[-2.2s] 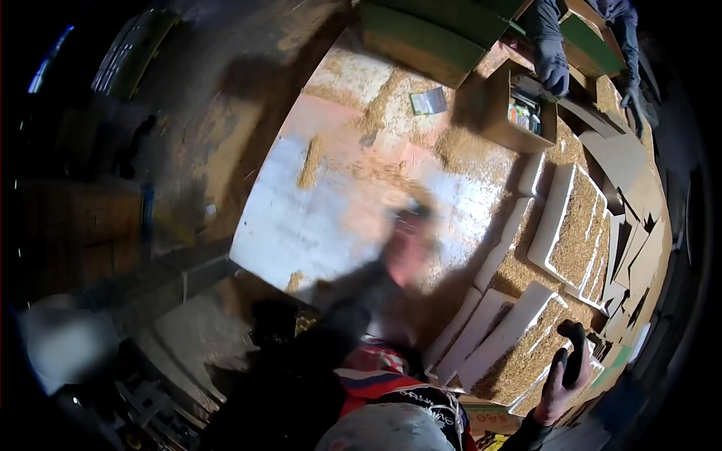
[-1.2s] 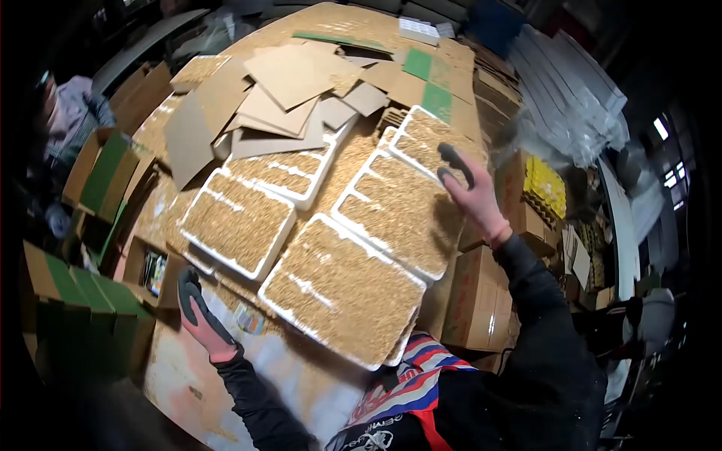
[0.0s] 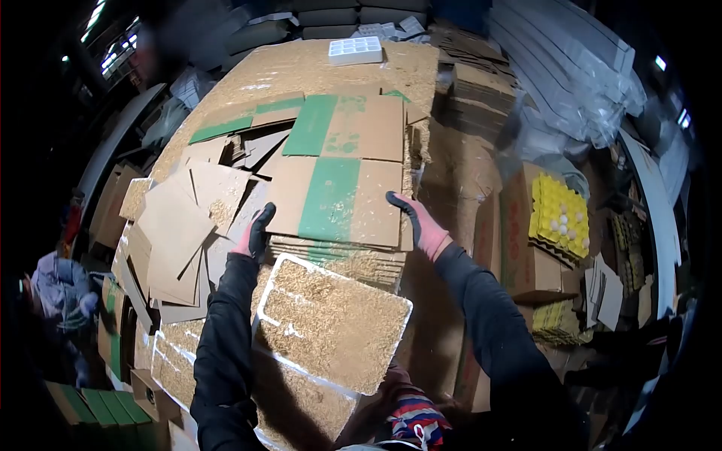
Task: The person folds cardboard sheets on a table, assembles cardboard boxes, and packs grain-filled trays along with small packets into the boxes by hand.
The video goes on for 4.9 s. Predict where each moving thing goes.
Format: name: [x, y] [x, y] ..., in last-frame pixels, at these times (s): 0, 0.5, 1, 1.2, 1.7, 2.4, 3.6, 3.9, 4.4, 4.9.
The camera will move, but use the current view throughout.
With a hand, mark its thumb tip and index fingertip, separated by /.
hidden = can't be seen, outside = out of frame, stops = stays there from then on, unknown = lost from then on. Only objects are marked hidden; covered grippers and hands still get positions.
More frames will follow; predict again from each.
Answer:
stack of flattened green and brown cartons: [342, 175] [211, 133] outside outside outside outside stops
white foam tray of grain: [299, 400] [299, 400] [299, 400] [299, 400] [299, 400] [299, 400] [299, 400] [299, 400] [299, 400] [274, 409]
left hand: [267, 209]/[275, 205] [117, 143]/[137, 133] unknown
right hand: [396, 194]/[387, 195] [323, 117]/[312, 112] unknown

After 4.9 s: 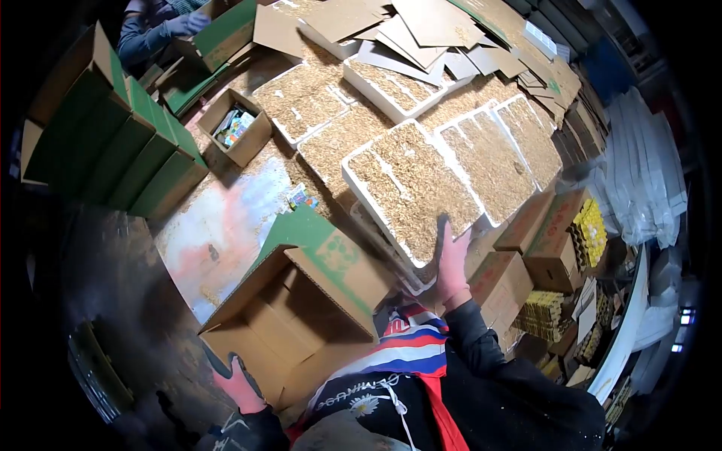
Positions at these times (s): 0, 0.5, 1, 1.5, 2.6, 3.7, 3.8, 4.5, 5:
green and brown cardboard box: [293, 316] [308, 310] [303, 283] [314, 275] [304, 261] [304, 241] [307, 253] [296, 265] [170, 224]
white foam tray of grain: [412, 192] [200, 238] [302, 250] [314, 267] [314, 267] hidden hidden hidden hidden
plain cardboard sheet: hidden hidden hidden hidden [386, 56] [260, 303] [274, 273] [284, 274] [163, 236]
left hand: [231, 355]/[210, 350] [237, 303]/[220, 290] [220, 287]/[205, 268] [238, 318]/[210, 300] [288, 283]/[274, 260] [228, 291]/[222, 282] [224, 288]/[221, 279] [272, 298]/[246, 283] [247, 358]/[225, 369]
right hand: [442, 224]/[463, 218] [295, 263]/[272, 222] [337, 232]/[328, 206] [246, 201]/[233, 192] [385, 62]/[385, 55] [315, 347]/[277, 352] [313, 325]/[282, 323] [329, 247]/[327, 201] [188, 203]/[191, 187]

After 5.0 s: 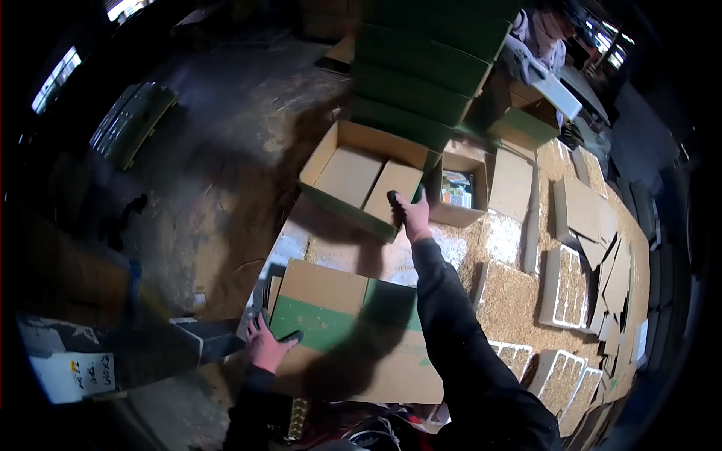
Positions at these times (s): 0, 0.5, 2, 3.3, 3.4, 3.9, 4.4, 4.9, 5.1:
green and brown cardboard box: [355, 330] [396, 304] [433, 318] [398, 341] [414, 339] [384, 364] [383, 377] [425, 352] [427, 349]
white foam tray of grain: [508, 363] [508, 363] [508, 363] [548, 320] [512, 285] [454, 329] [440, 341] [418, 337] [418, 337]
left hand: [286, 327]/[255, 307] [243, 287]/[245, 272] [321, 375]/[353, 376] [353, 300]/[347, 278] [375, 285]/[371, 266] [388, 277]/[396, 266] [379, 284]/[387, 270] [381, 313]/[380, 288] [386, 315]/[378, 296]
right hand: [406, 194]/[416, 187] [440, 400]/[440, 371] [534, 344]/[519, 320] [570, 384]/[578, 367] [568, 363]/[564, 342] [522, 366]/[532, 341] [517, 368]/[529, 341] [472, 356]/[478, 339] [435, 345]/[434, 330]

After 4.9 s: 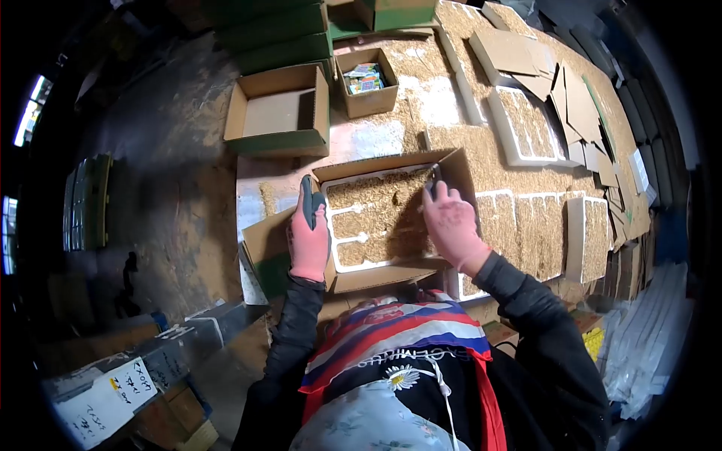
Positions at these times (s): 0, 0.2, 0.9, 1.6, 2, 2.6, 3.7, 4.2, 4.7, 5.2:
green and brown cardboard box: [384, 225] [384, 222] [394, 212] [391, 199] [391, 199] [391, 199] [271, 83] [260, 101] stops
green and brown cardboard box: hidden hidden hidden hidden hidden hidden [339, 241] [333, 247] [296, 261] [322, 259]
plain cardboard sheet: hidden hidden [577, 94] [245, 90] [200, 163] [393, 196] [252, 83] [248, 102] stops
small colorful packet: hidden hidden hidden [361, 65] [367, 44] hidden hidden hidden hidden hidden
left hand: [315, 204]/[306, 185] [320, 203]/[309, 192] [315, 193]/[291, 188] [240, 106]/[221, 107] [195, 202]/[185, 193] [422, 209]/[431, 202] [255, 147]/[250, 147] [269, 282]/[247, 282] [237, 278]/[239, 268] [322, 224]/[339, 195]
right hand: [433, 212]/[429, 193] [387, 214]/[380, 201] [563, 107]/[565, 107] [362, 66]/[360, 59] [374, 44]/[371, 43] [478, 171]/[465, 161] [307, 97]/[310, 81] [331, 236]/[329, 202] [371, 238]/[361, 221] [401, 242]/[389, 241]

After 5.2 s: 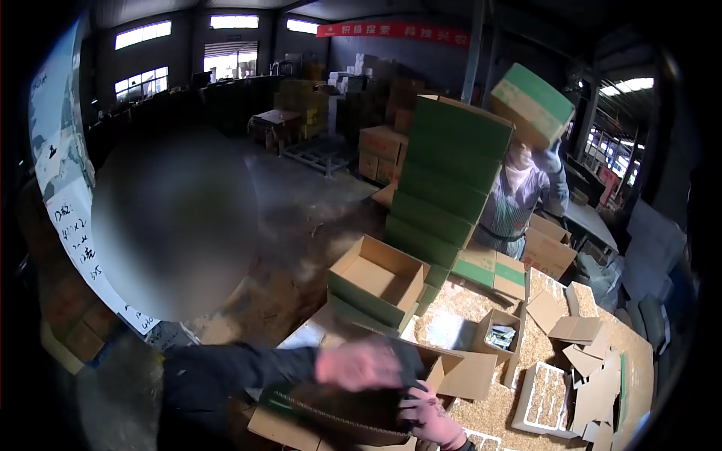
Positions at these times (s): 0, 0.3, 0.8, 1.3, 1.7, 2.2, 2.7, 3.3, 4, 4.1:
green and brown cardboard box: [350, 400] [384, 393] [357, 399] [388, 418] [377, 413] [363, 408] [349, 423] [424, 409] [438, 398] [438, 398]
white foam tray of grain: outside outside outside outside outside [471, 436] [412, 391] [402, 418] stops
plain cardboard sheet: [465, 375] [465, 375] [465, 375] [465, 375] [465, 375] [465, 375] [465, 375] [465, 375] [425, 301] [424, 298]
left hand: [373, 381]/[397, 373] [378, 401]/[400, 396] [335, 375]/[334, 334] [328, 370]/[324, 345] [323, 363]/[320, 342] [317, 363]/[310, 349] [377, 366]/[382, 351] [388, 374]/[390, 357] [405, 308]/[402, 289] [405, 305]/[402, 287]
right hand: [405, 423]/[399, 418] [411, 424]/[407, 410] [402, 415]/[425, 393] [417, 435]/[437, 427] outside outside [466, 407]/[462, 401] [498, 368]/[515, 362] [503, 330]/[504, 330] [503, 331]/[506, 330]

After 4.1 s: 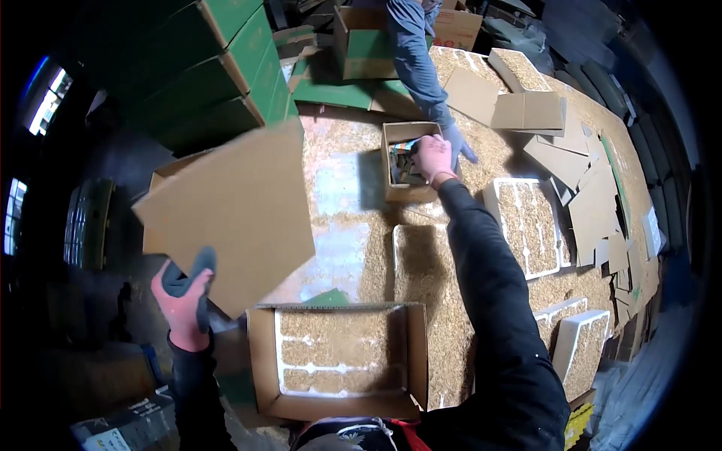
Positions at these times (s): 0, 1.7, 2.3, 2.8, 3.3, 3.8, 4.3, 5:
green and brown cardboard box: [336, 359] [320, 351] [188, 180] [184, 188] stops
green and brown cardboard box: hidden hidden [264, 385] [261, 386] [192, 441] [215, 442] [260, 404] outside
plain cardboard sheet: [231, 214] [315, 349] [219, 275] [153, 204] [153, 204] [153, 204] [153, 204] hidden
small colorful packet: [411, 148] [435, 295] stops
left hand: [196, 267]/[176, 245] [284, 367]/[257, 333] [174, 268]/[171, 263] [220, 370]/[207, 367] [176, 390]/[181, 378] [179, 375]/[170, 350] [263, 377]/[275, 337] [236, 408]/[221, 382]
right hand: [417, 154]/[421, 150] [412, 355]/[400, 335] [240, 220]/[241, 202] [278, 365]/[275, 336] [256, 442]/[254, 435] outside/[311, 450] [332, 402]/[371, 348] [345, 413]/[364, 384]

